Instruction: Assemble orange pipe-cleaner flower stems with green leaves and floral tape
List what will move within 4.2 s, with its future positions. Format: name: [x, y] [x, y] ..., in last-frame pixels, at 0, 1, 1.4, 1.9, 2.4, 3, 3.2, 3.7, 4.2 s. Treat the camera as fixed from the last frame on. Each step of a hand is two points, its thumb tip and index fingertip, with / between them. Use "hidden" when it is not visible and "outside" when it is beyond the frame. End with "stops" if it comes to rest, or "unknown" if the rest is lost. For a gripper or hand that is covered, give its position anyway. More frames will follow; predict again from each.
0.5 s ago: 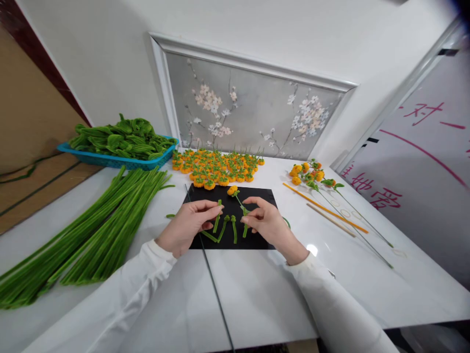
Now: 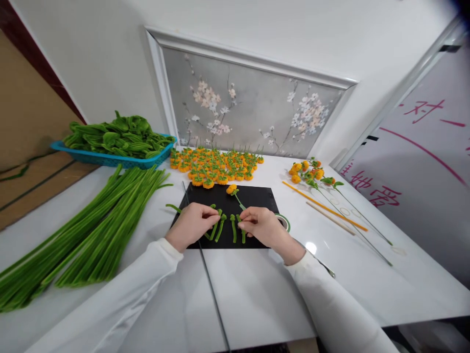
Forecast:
green pipe-cleaner leaf: [242, 227] [244, 230] [244, 230] [245, 221] [239, 211] [236, 208] [236, 209] [234, 210] [235, 212]
green pipe-cleaner leaf: [215, 227] [216, 231] [215, 232] [215, 231] [222, 228] [226, 220] [226, 221] [223, 225] [226, 226]
left hand: [221, 217]/[220, 219] [224, 221]/[220, 223] [223, 222]/[221, 223] [224, 221]/[222, 222] [229, 222]/[230, 224] [226, 211]/[231, 213] [228, 213]/[231, 218] [233, 211]/[234, 215] [234, 214]/[235, 220]
right hand: [240, 224]/[240, 221] [241, 225]/[240, 223] [241, 225]/[241, 223] [246, 215]/[239, 197] [237, 215]/[230, 216] [237, 209]/[231, 210] [237, 208]/[231, 210] [241, 208]/[233, 208] [241, 210]/[234, 214]

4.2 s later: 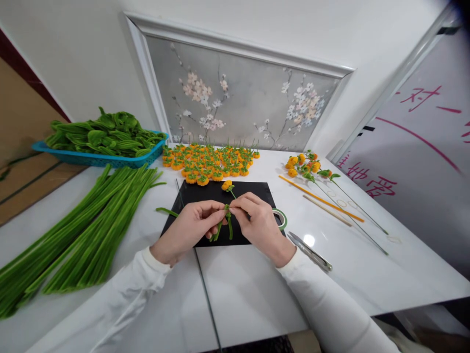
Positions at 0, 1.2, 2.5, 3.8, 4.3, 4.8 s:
green pipe-cleaner leaf: [228, 210] [227, 211] [221, 220] [221, 218] [221, 214] [223, 221]
green pipe-cleaner leaf: [220, 225] [219, 226] [212, 231] [208, 230] [211, 230] [213, 235]
green pipe-cleaner leaf: [220, 226] [219, 227] [212, 232] [207, 231] [209, 231] [211, 236]
left hand: [228, 212]/[229, 217] [227, 213]/[223, 227] [228, 211]/[219, 227] [224, 212]/[220, 224] [225, 209]/[223, 225] [227, 214]/[225, 235]
right hand: [235, 207]/[228, 211] [229, 214]/[230, 215] [232, 215]/[224, 216] [230, 227]/[217, 225] [235, 213]/[224, 214] [226, 220]/[230, 219]

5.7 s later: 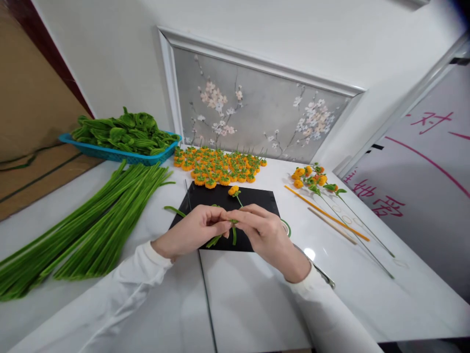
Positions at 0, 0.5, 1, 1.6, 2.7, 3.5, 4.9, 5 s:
left hand: [233, 224]/[231, 234] [232, 226]/[228, 237] [235, 225]/[232, 233] [228, 219]/[231, 225] [234, 217]/[234, 218] [234, 225]/[234, 237] [235, 218]/[238, 215] [235, 219]/[237, 209]
right hand: [243, 220]/[226, 216] [240, 226]/[227, 222] [242, 219]/[232, 219] [238, 222]/[232, 223] [241, 221]/[238, 227] [235, 217]/[237, 221] stops

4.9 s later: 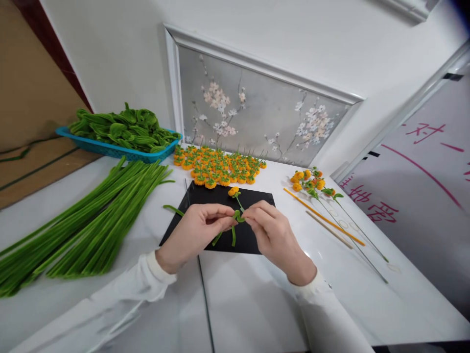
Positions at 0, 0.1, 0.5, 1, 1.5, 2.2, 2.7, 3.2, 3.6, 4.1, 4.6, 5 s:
green pipe-cleaner leaf: [239, 216] [238, 218] [243, 219] [235, 222] [241, 224] [231, 216] [239, 226] [240, 221] [237, 219] [235, 217] [237, 216] [239, 214]
green pipe-cleaner leaf: [222, 231] [223, 230] [221, 231] [232, 222] [240, 225] [225, 225] [237, 227] [239, 222] [236, 221] [235, 220] [231, 228] [233, 223]
green pipe-cleaner leaf: [222, 231] [223, 230] [221, 231] [231, 228] [240, 225] [225, 225] [237, 227] [239, 222] [236, 221] [235, 220] [231, 228] [233, 223]
left hand: [236, 219]/[239, 216] [236, 220]/[238, 210] [236, 220]/[239, 218] [233, 229]/[234, 239] [235, 225]/[241, 235] [226, 214]/[233, 212] [234, 223]/[237, 233] [233, 220]/[240, 224] [231, 218]/[237, 220] [232, 217]/[238, 211] [241, 222]/[239, 227] [242, 218]/[240, 211]
right hand: [250, 217]/[240, 221] [251, 219]/[240, 222] [247, 223]/[237, 219] [241, 224]/[232, 228] [241, 218]/[244, 221] [237, 223]/[233, 224] [239, 218]/[242, 222] [242, 217]/[243, 224] [240, 218]/[239, 230] [237, 222]/[235, 231] [245, 214]/[236, 209] [247, 214]/[241, 218]

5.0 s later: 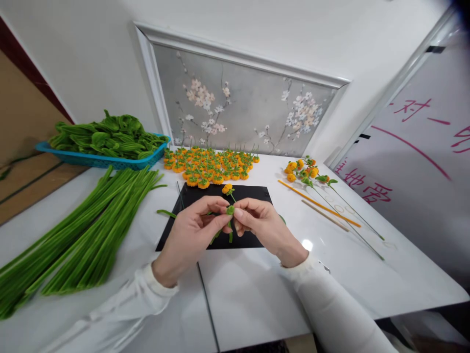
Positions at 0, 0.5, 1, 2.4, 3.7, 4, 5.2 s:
green pipe-cleaner leaf: [229, 213] [226, 218] [226, 219] [228, 223] [226, 223] [225, 224] [228, 212]
left hand: [233, 216]/[230, 210] [231, 210]/[233, 218] [231, 210]/[230, 216] [231, 215]/[230, 210] [227, 218]/[232, 216] [225, 217]/[230, 215] [221, 224]/[233, 220]
right hand: [236, 211]/[232, 216] [231, 217]/[234, 210] [232, 214]/[233, 207] [240, 211]/[230, 209] [238, 218]/[231, 217] [241, 221]/[225, 221] [229, 216]/[229, 213]

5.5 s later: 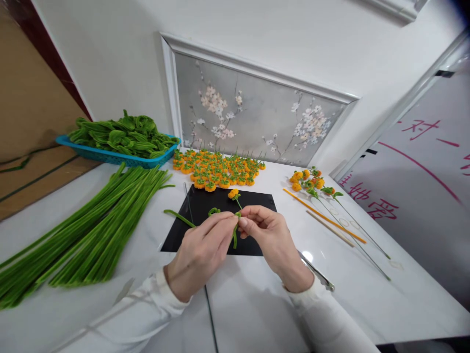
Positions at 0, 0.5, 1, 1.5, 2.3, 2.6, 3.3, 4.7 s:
green pipe-cleaner leaf: [238, 216] [238, 216] [239, 215] [241, 220] [239, 219] [240, 225] [240, 223] [237, 222]
green pipe-cleaner leaf: [237, 217] [238, 217] [239, 216] [241, 224] [238, 220] [238, 228] [239, 224] [237, 222]
green pipe-cleaner leaf: [237, 217] [238, 217] [239, 216] [241, 224] [238, 220] [238, 228] [239, 224] [237, 222]
left hand: [231, 228]/[243, 223] [235, 225]/[234, 216] [236, 222]/[233, 211] [238, 223]/[232, 200] [229, 225]/[238, 206] [238, 219]/[241, 222] [240, 229]/[238, 221] [241, 223]/[239, 224]
right hand: [238, 220]/[238, 217] [244, 219]/[235, 213] [243, 220]/[236, 213] [245, 218]/[240, 216] [242, 224]/[237, 216] [247, 221]/[241, 217] stops

